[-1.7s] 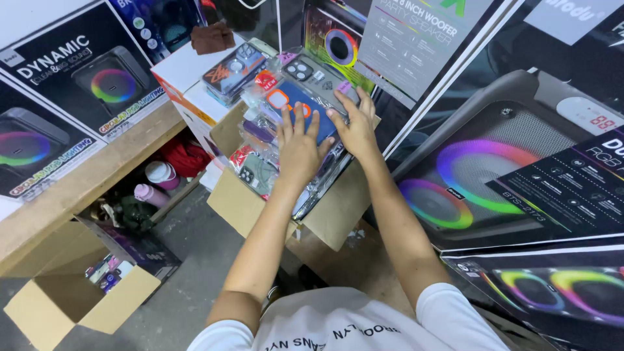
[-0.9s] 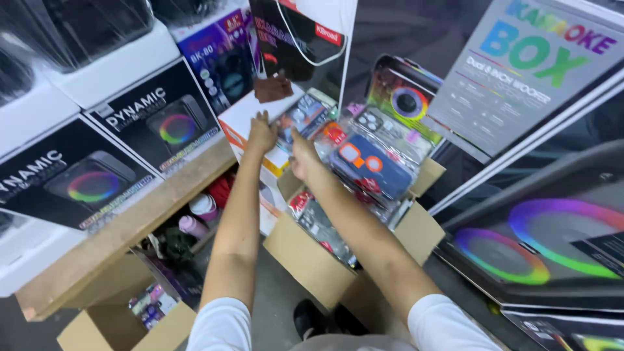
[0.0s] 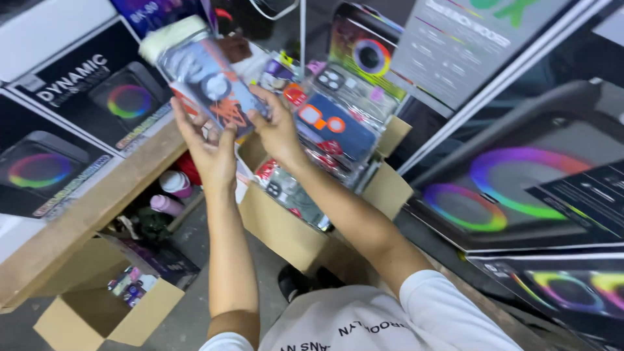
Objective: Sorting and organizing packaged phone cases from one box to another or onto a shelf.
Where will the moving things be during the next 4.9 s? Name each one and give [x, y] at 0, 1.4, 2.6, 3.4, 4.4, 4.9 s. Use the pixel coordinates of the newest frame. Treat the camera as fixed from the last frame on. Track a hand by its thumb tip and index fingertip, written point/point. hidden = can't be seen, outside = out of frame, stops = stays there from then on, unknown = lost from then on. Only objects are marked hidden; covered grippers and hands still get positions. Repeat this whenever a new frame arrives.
phone case with orange spider design: [210, 83] [331, 130] [331, 130] [331, 130] [331, 130] hidden
purple anime print phone case: [274, 76] [279, 91] [327, 96] [327, 78] stops
white phone case in clear bag: hidden hidden [244, 90] [244, 90] [209, 45] [302, 119]
left hand: [232, 124]/[169, 102] [247, 102]/[239, 90] [333, 118]/[282, 102] [198, 101]/[191, 88] [233, 106]/[188, 71] [321, 162]/[296, 132]
right hand: [252, 111]/[254, 87] [244, 98]/[258, 111] [356, 107]/[371, 87] [241, 103]/[253, 72] [259, 80]/[273, 46] [346, 124]/[344, 104]

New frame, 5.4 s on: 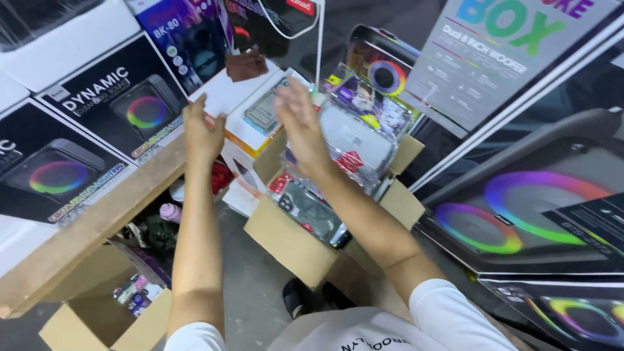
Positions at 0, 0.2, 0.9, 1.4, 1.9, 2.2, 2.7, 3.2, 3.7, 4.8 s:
grey armored phone case: [268, 107] [281, 91] [224, 43] [363, 105] [355, 86] [355, 86] [355, 86] [355, 86] [355, 86] hidden
light blue phone case: hidden hidden [262, 111] [262, 111] [262, 111] [284, 93] [218, 62] [327, 125] [319, 112] hidden
left hand: [224, 116]/[205, 95] [251, 103]/[246, 88] [244, 92]/[222, 64] [383, 152]/[378, 124] [292, 96]/[291, 74] [252, 117]/[247, 90] [215, 93]/[199, 72] [350, 174]/[327, 142] [251, 200]/[222, 182] outside/[30, 349]
right hand: [277, 104]/[289, 79] [244, 91]/[264, 105] [255, 79]/[264, 58] [396, 112]/[404, 97] [333, 89]/[351, 52] [256, 88]/[269, 104] [226, 87]/[246, 71] [363, 134]/[353, 117] [446, 177]/[451, 167] [158, 311]/[165, 299]

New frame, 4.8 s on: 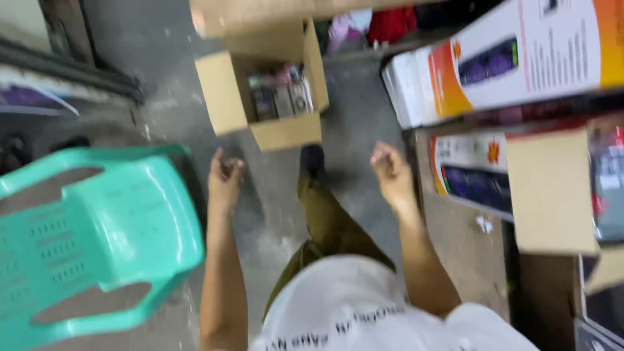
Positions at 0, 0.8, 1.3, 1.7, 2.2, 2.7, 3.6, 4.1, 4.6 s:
purple and lime Nike phone case: hidden [299, 132] [307, 137] [311, 140] [311, 149] [320, 188] outside outside outside
bunch of packaged phone cases: [283, 93] [327, 127] [331, 126] [333, 131] [339, 143] [365, 190] outside outside outside
left hand: [239, 163]/[222, 152] [306, 143]/[305, 139] [319, 135]/[305, 142] [323, 137]/[314, 139] [326, 149]/[317, 150] [327, 192]/[330, 187] outside outside outside
right hand: [374, 157]/[378, 144] [329, 125]/[355, 121] [327, 127]/[354, 111] [322, 133]/[339, 127] [332, 143]/[341, 153] [373, 201]/[369, 180] outside outside outside

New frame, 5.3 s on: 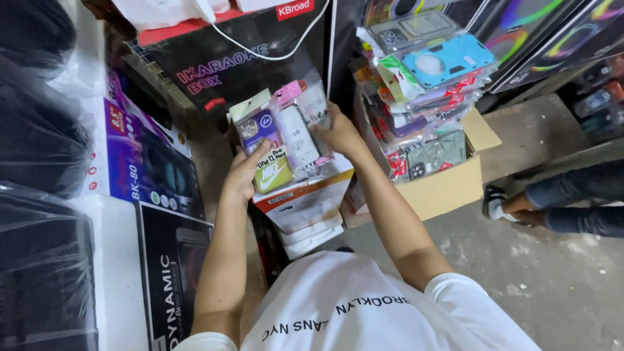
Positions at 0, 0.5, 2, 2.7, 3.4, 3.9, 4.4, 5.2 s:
brown cloth: [243, 126] [243, 126] [243, 126] [243, 126] [248, 115] [191, 115] [255, 113] [238, 126]
purple and lime Nike phone case: [264, 148] [248, 133] [292, 137] [296, 156] [298, 133] [254, 125] [245, 130] [238, 118]
bunch of packaged phone cases: [300, 132] [275, 124] [293, 125] [291, 110] [288, 126] [250, 128] [238, 145] [238, 145]
left hand: [268, 142]/[266, 145] [246, 130]/[244, 128] [270, 118]/[276, 123] [300, 169]/[263, 116] [253, 125]/[250, 101] [196, 118]/[169, 99] [268, 125]/[265, 110] [252, 136]/[247, 118]
right hand: [313, 128]/[327, 104] [297, 123]/[296, 123] [288, 143]/[301, 109] [294, 168]/[294, 157] [306, 135]/[300, 142] [261, 123]/[259, 133] [256, 168]/[266, 128] [253, 158]/[258, 121]

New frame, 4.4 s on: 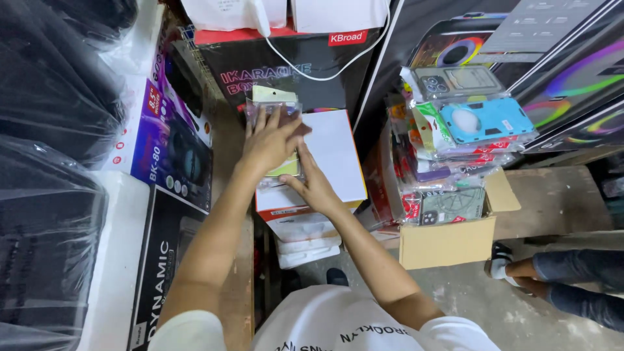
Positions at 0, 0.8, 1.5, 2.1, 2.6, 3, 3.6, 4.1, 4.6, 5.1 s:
brown cloth: [291, 123] [272, 132] [275, 138] [225, 158] [216, 160] [229, 155] [269, 111] [232, 127] [285, 127] [277, 154]
purple and lime Nike phone case: [278, 138] [274, 125] [274, 116] [259, 117] [283, 139] [299, 144] [283, 154] [250, 120] [279, 142] [281, 141]
left hand: [301, 137]/[301, 122] [283, 146]/[282, 127] [303, 168]/[271, 115] [251, 157]/[231, 146] [215, 158]/[204, 142] [239, 154]/[232, 149] [281, 121]/[280, 108] [261, 135]/[233, 113] [296, 142]/[299, 130] [281, 169]/[282, 151]
right hand: [280, 178]/[298, 140] [279, 166]/[292, 132] [298, 158]/[284, 129] [272, 159]/[287, 135] [290, 158]/[310, 130] [323, 162]/[327, 137] [294, 161]/[300, 145] [270, 148]/[256, 136] [286, 162]/[302, 128] [292, 162]/[309, 132]

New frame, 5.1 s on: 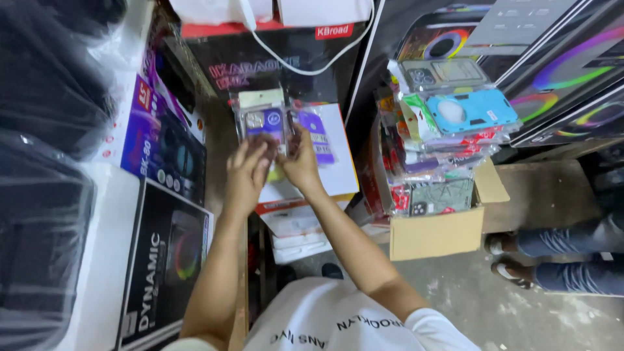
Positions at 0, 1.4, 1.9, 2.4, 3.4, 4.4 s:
brown cloth: [261, 148] [296, 169] [209, 161] [271, 131] [246, 145] [266, 121]
purple and lime Nike phone case: [265, 135] [332, 151] [338, 153] stops
bunch of packaged phone cases: [255, 132] [268, 134] [289, 157] stops
purple phone case with white labels: [315, 137] [277, 125] [274, 140] [271, 126] [253, 131] [282, 133]
left hand: [265, 162]/[266, 145] [286, 163]/[270, 141] [185, 154]/[198, 143] [286, 146]/[292, 130] [278, 151]/[239, 121] [281, 130]/[285, 114]
right hand: [277, 156]/[293, 125] [337, 153]/[352, 135] [294, 155]/[297, 139] [292, 155]/[291, 133] [274, 147]/[264, 135] [290, 154]/[303, 126]

